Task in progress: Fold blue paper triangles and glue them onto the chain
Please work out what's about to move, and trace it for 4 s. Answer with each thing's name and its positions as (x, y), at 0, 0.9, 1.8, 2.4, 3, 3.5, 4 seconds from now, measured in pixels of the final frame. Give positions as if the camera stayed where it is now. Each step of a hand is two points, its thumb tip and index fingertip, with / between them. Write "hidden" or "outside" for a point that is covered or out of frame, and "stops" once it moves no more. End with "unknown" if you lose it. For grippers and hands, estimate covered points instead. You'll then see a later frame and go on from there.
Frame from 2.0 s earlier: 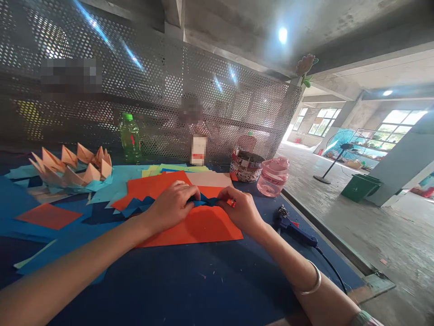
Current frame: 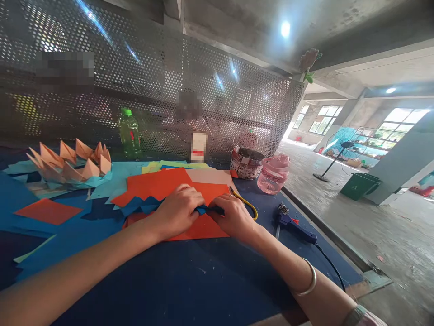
blue folded paper triangle chain: (170, 205) (167, 199) (167, 193) (174, 190) (169, 191) stops
blue square paper sheet: hidden hidden hidden (87, 251) (79, 255) (81, 250) (120, 220)
left hand: (197, 206)/(198, 214) (190, 212)/(195, 215) (184, 194)/(191, 192) (176, 178)/(181, 175) (66, 244)/(94, 228) (84, 228)/(81, 224) (147, 205)/(125, 209)
right hand: (209, 212)/(209, 213) (206, 217)/(202, 216) (210, 212)/(209, 193) (212, 210)/(205, 208) (207, 218)/(197, 218) stops

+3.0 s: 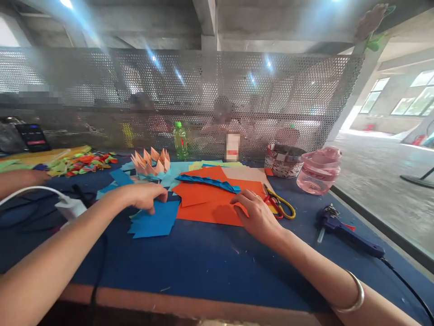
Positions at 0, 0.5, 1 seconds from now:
blue square paper sheet: (157, 218) (158, 216) (178, 197)
left hand: (151, 210)/(163, 204) (158, 203)/(157, 200) (193, 190)/(180, 192)

